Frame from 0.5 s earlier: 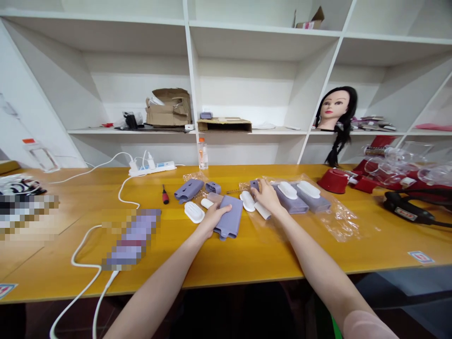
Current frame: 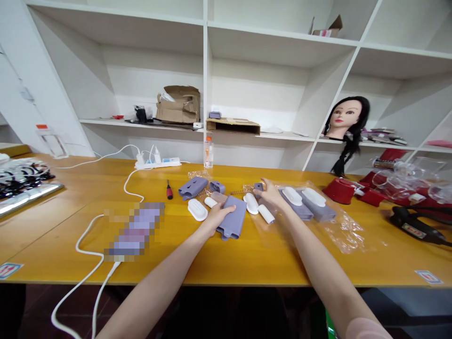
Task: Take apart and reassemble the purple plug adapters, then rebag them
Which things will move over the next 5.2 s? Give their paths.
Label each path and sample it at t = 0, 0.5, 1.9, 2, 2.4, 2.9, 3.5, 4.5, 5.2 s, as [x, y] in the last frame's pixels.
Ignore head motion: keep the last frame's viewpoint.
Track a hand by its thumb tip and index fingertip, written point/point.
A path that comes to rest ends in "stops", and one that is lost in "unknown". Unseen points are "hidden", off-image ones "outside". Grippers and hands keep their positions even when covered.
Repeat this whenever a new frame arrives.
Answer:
large purple plastic housing: [233, 217] [232, 215] [200, 187] [201, 188] [217, 191] [222, 194] [224, 195] [224, 197] [226, 199]
purple end cap with spring: [258, 188] [261, 177] [255, 210] [255, 210] [245, 211] [244, 211] [249, 210] [247, 213] [250, 217]
left hand: [237, 206]/[235, 204] [236, 204]/[234, 202] [181, 185]/[190, 177] [182, 184]/[192, 176] [204, 185]/[208, 179] [214, 187]/[216, 182] [220, 195]/[218, 187] [219, 196]/[219, 189] [223, 199]/[222, 192]
right hand: [255, 189]/[259, 179] [257, 181]/[260, 170] [249, 220]/[252, 196] [248, 218]/[252, 195] [236, 221]/[245, 194] [235, 222]/[242, 197] [239, 219]/[247, 196] [237, 223]/[248, 197] [239, 224]/[249, 202]

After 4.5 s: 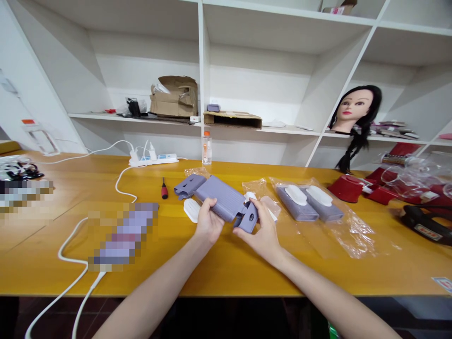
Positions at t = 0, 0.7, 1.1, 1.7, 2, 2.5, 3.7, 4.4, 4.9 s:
purple end cap with spring: [247, 218] [250, 221] [246, 219] [246, 213] [249, 209] [244, 204] [246, 203] [249, 207] [246, 208]
left hand: [216, 198]/[216, 190] [220, 201]/[220, 192] [220, 198]/[222, 190] [226, 199]/[231, 189] [230, 203]/[238, 198] [225, 199]/[228, 194] [224, 199]/[225, 190] [226, 203]/[224, 199] [229, 205]/[230, 200]
right hand: [236, 228]/[249, 198] [238, 229]/[250, 204] [242, 216]/[243, 198] [241, 197]/[244, 189] [249, 196]/[250, 192] [238, 215]/[244, 186] [242, 217]/[247, 187] stops

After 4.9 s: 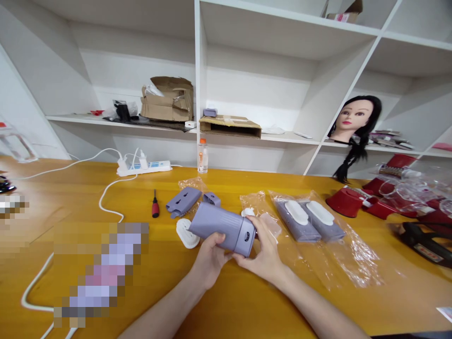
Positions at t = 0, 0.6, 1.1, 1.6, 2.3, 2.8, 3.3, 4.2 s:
purple end cap with spring: [245, 238] [245, 245] [243, 244] [251, 241] [240, 241] [237, 247] [237, 251] [240, 249]
left hand: [225, 236]/[227, 228] [225, 241]/[229, 233] [225, 241]/[227, 238] [221, 228]/[219, 209] [209, 213]/[214, 205] [208, 224]/[213, 208] [208, 225]/[211, 206] [199, 222]/[206, 204]
right hand: [239, 251]/[248, 217] [237, 257]/[248, 222] [235, 256]/[245, 222] [247, 236]/[239, 225] [235, 254]/[236, 222] [225, 270]/[238, 228] [225, 272]/[242, 227] [230, 273]/[243, 227]

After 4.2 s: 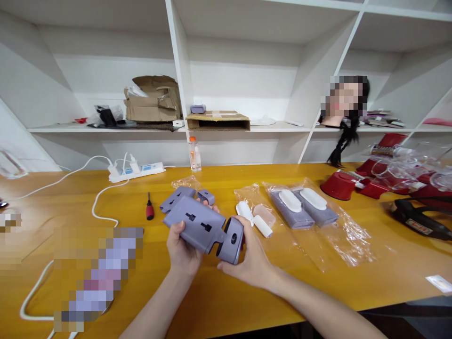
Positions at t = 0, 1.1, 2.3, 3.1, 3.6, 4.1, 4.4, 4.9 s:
large purple plastic housing: [196, 223] [198, 223] [203, 215] [200, 216] [199, 217] [199, 219] [200, 220] [202, 222]
purple end cap with spring: [231, 241] [232, 238] [229, 234] [233, 231] [234, 233] [234, 234] [235, 235] [237, 237]
left hand: [187, 219]/[195, 201] [192, 220]/[196, 201] [212, 226]/[214, 208] [208, 227]/[209, 205] [206, 230]/[205, 206] [207, 231]/[207, 205] [210, 234]/[207, 208] [212, 237]/[209, 209]
right hand: [222, 265]/[233, 219] [223, 257]/[233, 218] [217, 253]/[232, 214] [225, 246]/[233, 213] [226, 249]/[233, 216] [224, 248]/[232, 216] [226, 249]/[232, 217] [228, 251]/[234, 218]

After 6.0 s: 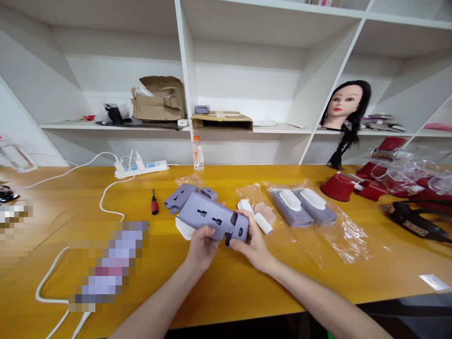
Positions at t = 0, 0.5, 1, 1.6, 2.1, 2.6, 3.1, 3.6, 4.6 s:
large purple plastic housing: [206, 216] [206, 219] [205, 220] [207, 221] [208, 218] [206, 228] [207, 226] [208, 215] [210, 219]
purple end cap with spring: [239, 230] [235, 230] [233, 232] [235, 234] [240, 232] [238, 244] [236, 241] [238, 229] [232, 237]
left hand: [216, 230]/[216, 206] [216, 225]/[216, 208] [210, 219]/[215, 209] [216, 223]/[215, 211] [213, 226]/[214, 205] [209, 243]/[211, 209] [209, 240]/[213, 212] [213, 221]/[217, 207] [211, 215]/[208, 207]
right hand: [231, 241]/[236, 214] [225, 247]/[235, 210] [222, 254]/[233, 213] [222, 253]/[236, 214] [227, 254]/[238, 211] [222, 263]/[239, 223] [221, 258]/[236, 222] [226, 244]/[234, 214] [221, 254]/[235, 217]

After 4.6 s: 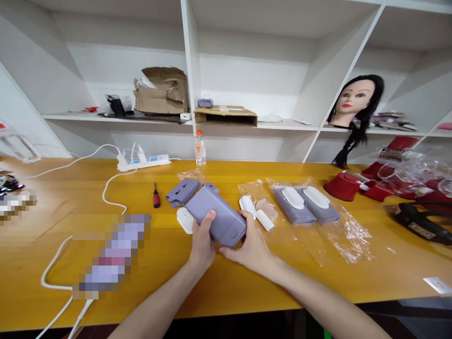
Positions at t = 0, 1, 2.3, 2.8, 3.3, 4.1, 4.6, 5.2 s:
large purple plastic housing: [212, 214] [213, 212] [217, 207] [202, 205] [214, 216] [215, 221] [215, 220] [212, 216]
purple end cap with spring: [234, 233] [230, 237] [228, 233] [218, 230] [228, 249] [228, 255] [233, 252] [226, 248]
left hand: [213, 210]/[210, 202] [212, 207]/[207, 198] [216, 209]/[209, 194] [201, 208]/[212, 193] [210, 224]/[223, 202] [213, 232]/[225, 206] [218, 231]/[227, 204] [208, 216]/[223, 201]
right hand: [222, 249]/[237, 213] [227, 240]/[226, 228] [225, 241]/[225, 226] [222, 242]/[226, 221] [223, 254]/[220, 242] [228, 263]/[223, 248] [232, 257]/[237, 249] [229, 258]/[236, 248]

